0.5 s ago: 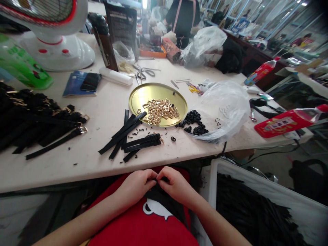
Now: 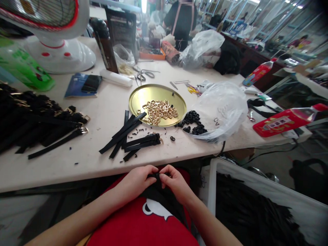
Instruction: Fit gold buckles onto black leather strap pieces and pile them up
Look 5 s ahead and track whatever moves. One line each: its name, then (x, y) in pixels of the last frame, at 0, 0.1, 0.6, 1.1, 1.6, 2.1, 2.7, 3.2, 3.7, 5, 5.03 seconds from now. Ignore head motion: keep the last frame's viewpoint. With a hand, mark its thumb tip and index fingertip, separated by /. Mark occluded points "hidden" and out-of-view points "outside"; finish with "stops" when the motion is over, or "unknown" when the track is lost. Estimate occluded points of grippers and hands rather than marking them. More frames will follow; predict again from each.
black leather strap with gold buckle: (156, 177) (156, 177) (154, 177) (156, 176) (150, 160) (138, 141) hidden hidden hidden hidden hidden
black leather strap: (124, 132) (124, 132) (124, 132) (124, 132) (124, 132) (126, 125) (148, 146) (154, 157) (154, 164) (142, 139) (141, 138)
black keeper loop: hidden hidden hidden hidden hidden hidden hidden (186, 128) (170, 149) hidden hidden
left hand: (154, 180)/(159, 173) (154, 180)/(158, 173) (153, 180)/(155, 175) (154, 179)/(157, 177) (154, 161)/(154, 159) (135, 120)/(132, 120) (155, 139)/(158, 143) (162, 154)/(167, 152) (164, 155)/(166, 160) (151, 136)/(148, 145) (151, 135)/(148, 143)
right hand: (160, 175)/(162, 175) (160, 175)/(161, 176) (158, 174)/(159, 175) (160, 177)/(161, 176) (155, 158)/(155, 158) (147, 132)/(147, 128) (192, 126)/(191, 125) (186, 130)/(186, 131) (172, 150)/(169, 145) (168, 114)/(169, 116) (167, 115)/(168, 116)

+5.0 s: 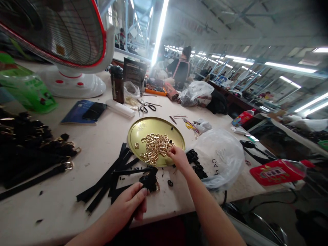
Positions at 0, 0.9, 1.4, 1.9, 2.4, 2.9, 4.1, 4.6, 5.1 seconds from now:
black leather strap: (139, 191) (146, 214) (153, 225) (153, 224) (151, 223) (152, 229) (160, 225) (149, 211) (155, 209)
gold buckle: (168, 151) (155, 224) (167, 221) (170, 208) (164, 211) (157, 229) (157, 220) hidden hidden
black keeper loop: (170, 183) (170, 183) (170, 183) (170, 183) (170, 183) (170, 183) (170, 183) (171, 182) (171, 199)
left hand: (152, 189)/(146, 198) (157, 218)/(153, 218) (162, 225)/(158, 232) (156, 226)/(151, 238) (151, 225)/(152, 232) (158, 230)/(154, 237) (165, 229)/(156, 230) (161, 211)/(155, 218) (163, 210)/(161, 212)
right hand: (168, 154)/(169, 156) (156, 238)/(157, 221) (168, 226)/(171, 226) (172, 210)/(171, 204) (167, 212)/(164, 207) (162, 223)/(160, 228) (169, 230)/(165, 239) (174, 183)/(172, 180) (170, 207)/(173, 204)

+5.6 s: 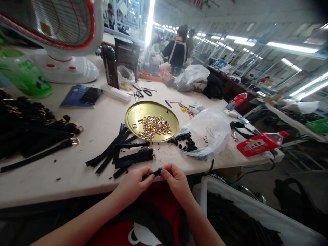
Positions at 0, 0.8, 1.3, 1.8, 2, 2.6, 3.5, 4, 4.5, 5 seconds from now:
black leather strap: (149, 176) (148, 181) (143, 186) (143, 196) (144, 198) (150, 202) (133, 159) (135, 157) hidden hidden
black leather strap: hidden hidden hidden hidden hidden hidden (115, 150) (114, 145) (143, 172) (150, 178)
gold buckle: hidden (153, 179) (155, 178) (154, 186) (157, 192) (160, 199) hidden hidden hidden hidden
black keeper loop: (159, 172) (155, 182) hidden hidden hidden hidden hidden hidden hidden hidden
black keeper loop: hidden hidden hidden hidden hidden hidden hidden hidden (180, 141) (162, 165)
left hand: (155, 176)/(154, 181) (152, 180)/(150, 174) (144, 190)/(150, 186) (143, 197)/(146, 195) (145, 198)/(147, 199) (150, 208)/(155, 200) (127, 140)/(125, 141) (125, 140)/(122, 141) (146, 168)/(151, 161) (155, 173)/(157, 172)
right hand: (161, 171)/(162, 171) (153, 178)/(152, 180) (152, 181)/(158, 182) (149, 188)/(152, 186) (150, 195)/(151, 191) (153, 204)/(151, 200) (149, 153)/(152, 145) (174, 145)/(175, 142) (181, 145)/(179, 143) (165, 164)/(165, 163)

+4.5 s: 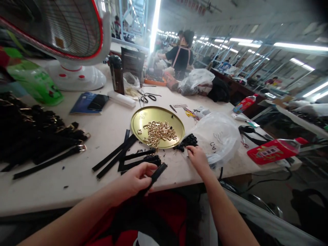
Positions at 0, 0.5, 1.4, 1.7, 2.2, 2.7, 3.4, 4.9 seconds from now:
black leather strap: (150, 182) (155, 188) (151, 183) (142, 166) (141, 161) (148, 171) (150, 183) (148, 180)
black keeper loop: (186, 148) (168, 173) hidden hidden hidden hidden hidden hidden
gold buckle: hidden hidden hidden hidden (168, 140) (162, 168) (155, 178) hidden
left hand: (153, 179)/(158, 170) (162, 183)/(163, 181) (153, 182)/(157, 175) (149, 164)/(149, 168) (149, 153)/(147, 161) (156, 170)/(153, 176) (158, 184)/(156, 188) (157, 177)/(154, 184)
right hand: (187, 152)/(185, 149) (172, 173)/(172, 171) (161, 177)/(160, 174) (165, 147)/(164, 145) (167, 140)/(168, 142) (164, 169)/(162, 168) (159, 181)/(158, 178) (193, 144)/(192, 144)

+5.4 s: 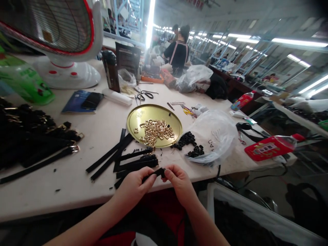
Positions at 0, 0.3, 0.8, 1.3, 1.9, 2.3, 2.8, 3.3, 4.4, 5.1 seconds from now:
black leather strap: (150, 176) (149, 184) (146, 188) (148, 190) (147, 195) (150, 199) (142, 172) (138, 164) stops
black leather strap: (108, 154) (108, 154) (108, 154) (108, 154) (108, 154) (108, 154) (108, 154) (106, 153) (151, 190) (150, 197)
gold buckle: hidden hidden (149, 189) (152, 190) (162, 190) (161, 199) hidden hidden hidden hidden
black keeper loop: (163, 173) (161, 180) (154, 188) (153, 195) hidden hidden hidden hidden hidden hidden
black keeper loop: hidden hidden hidden hidden hidden hidden hidden hidden (177, 166) (168, 177)
left hand: (156, 175)/(157, 181) (155, 185)/(153, 194) (147, 191)/(153, 181) (150, 191)/(147, 190) (146, 201)/(151, 194) (146, 204)/(149, 206) (144, 173)/(147, 166) (120, 142)/(116, 144) (163, 184)/(166, 181) (162, 189)/(166, 191)
right hand: (165, 171)/(164, 175) (161, 181)/(163, 180) (154, 188)/(156, 186) (152, 192)/(153, 193) (154, 192)/(157, 187) (152, 202)/(153, 199) (150, 171)/(150, 169) (162, 145)/(163, 142) (178, 168)/(178, 163) (171, 174)/(170, 175)

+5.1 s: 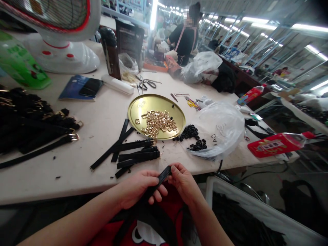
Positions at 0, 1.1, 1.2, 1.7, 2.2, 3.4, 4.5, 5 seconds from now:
black leather strap: (151, 189) (138, 154) (137, 151) (142, 157) (145, 174) (150, 179) (154, 185) (153, 172)
gold buckle: hidden (168, 127) (169, 125) (154, 161) (157, 174) (155, 174) (158, 184) (154, 170)
left hand: (164, 181)/(167, 184) (147, 151)/(148, 156) (146, 150)/(147, 154) (156, 154)/(153, 159) (155, 175)/(154, 175) (155, 181)/(156, 183) (160, 185)/(156, 192) (161, 176)/(153, 178)
right hand: (172, 167)/(172, 168) (170, 129)/(169, 130) (170, 128)/(169, 129) (160, 162)/(154, 159) (154, 183)/(152, 170) (157, 175)/(158, 174) (162, 179)/(160, 183) (164, 176)/(162, 181)

